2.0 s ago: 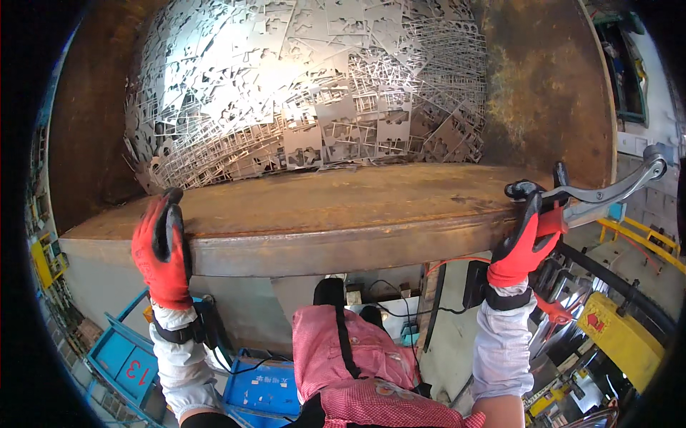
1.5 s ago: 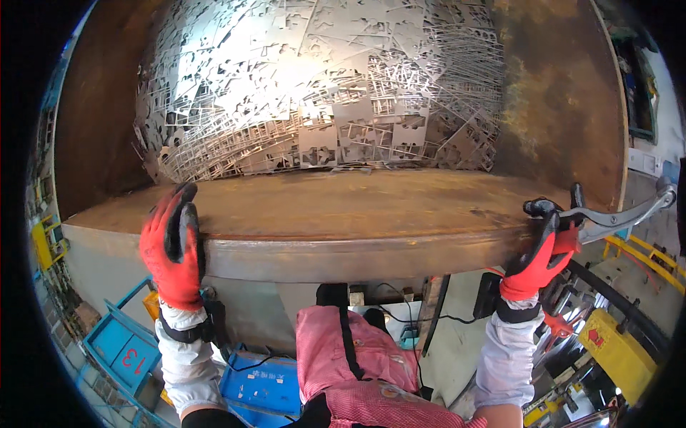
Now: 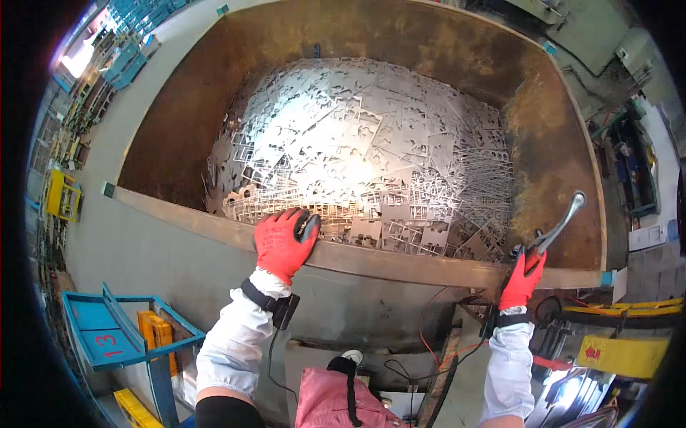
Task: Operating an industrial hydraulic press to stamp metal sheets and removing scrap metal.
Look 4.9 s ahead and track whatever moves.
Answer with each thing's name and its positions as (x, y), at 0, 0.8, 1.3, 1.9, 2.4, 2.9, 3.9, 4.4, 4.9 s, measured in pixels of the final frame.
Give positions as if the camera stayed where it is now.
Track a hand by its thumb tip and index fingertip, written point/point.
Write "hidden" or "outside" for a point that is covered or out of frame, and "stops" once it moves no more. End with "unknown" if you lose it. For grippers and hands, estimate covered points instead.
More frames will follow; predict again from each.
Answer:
red-handled metal tongs: (549, 236) (458, 407) outside outside outside outside outside outside outside
left hand: (312, 226)/(305, 212) (319, 214)/(305, 214) (320, 182)/(295, 161) (403, 412)/(420, 399) outside outside outside outside outside
right hand: (523, 254)/(540, 245) (441, 413)/(455, 406) outside outside outside outside outside outside unknown

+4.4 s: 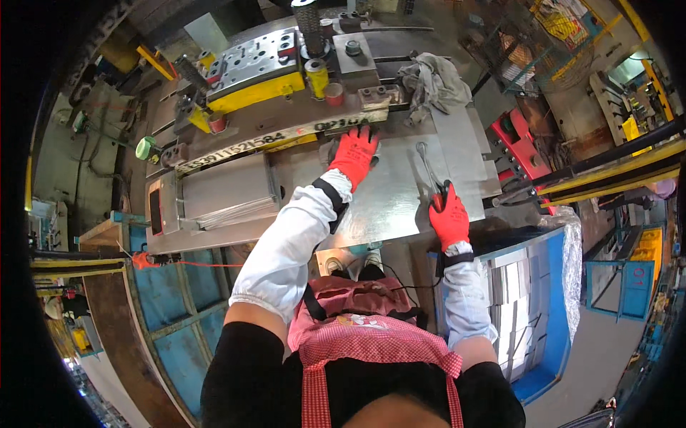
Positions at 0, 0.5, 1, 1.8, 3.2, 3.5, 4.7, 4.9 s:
red-handled metal tongs: (435, 182) (418, 174) (421, 177) (425, 181) stops
stack of stamped metal plates: (359, 149) (351, 148) (359, 150) (343, 168) (343, 186) (338, 202) (325, 229) (314, 236)
left hand: (373, 161)/(377, 133) (330, 162)/(316, 145) (328, 155)/(327, 146) (319, 167)/(320, 162) (330, 181)/(323, 163) (324, 198)/(314, 181) (308, 240)/(310, 224) (293, 228)/(314, 220)
right hand: (432, 206)/(450, 184) (416, 187)/(438, 160) (373, 145)/(376, 132) (367, 152)/(373, 144) (361, 171)/(361, 156) (353, 186)/(353, 170) (352, 203)/(355, 195) (341, 218)/(341, 207)

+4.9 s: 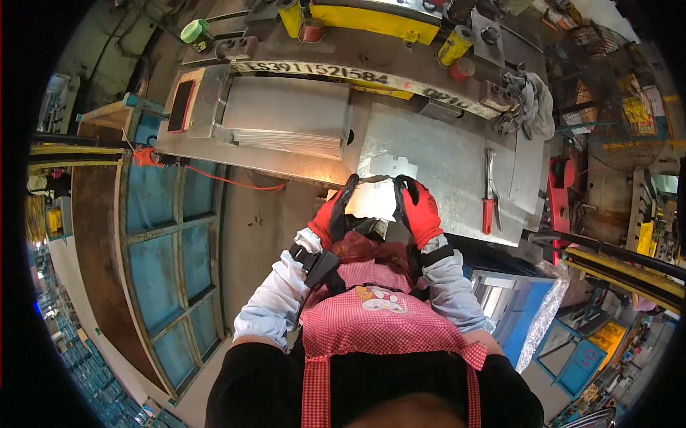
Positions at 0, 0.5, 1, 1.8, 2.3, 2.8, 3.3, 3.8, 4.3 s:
stack of stamped metal plates: (372, 200) (366, 204) (368, 205) (365, 205) (361, 202) (363, 206) (358, 205) (367, 201) (352, 207)
single stamped metal plate: (392, 167) (392, 167) (387, 164) (417, 185) (436, 217) (445, 234) (365, 205) hidden hidden
left hand: (353, 183)/(375, 182) (352, 214)/(358, 203) (351, 222)/(356, 201) (349, 212)/(354, 196) (340, 205)/(348, 194) (348, 218)/(353, 198) (343, 197)/(362, 189) (353, 213)/(360, 201) (343, 221)/(348, 205)
right hand: (402, 191)/(405, 179) (415, 191)/(414, 177) (402, 185)/(403, 159) (427, 207)/(432, 184) (443, 233)/(435, 230) (460, 241)/(456, 234) (390, 206)/(393, 199) (415, 200)/(429, 184) (369, 212)/(385, 190)

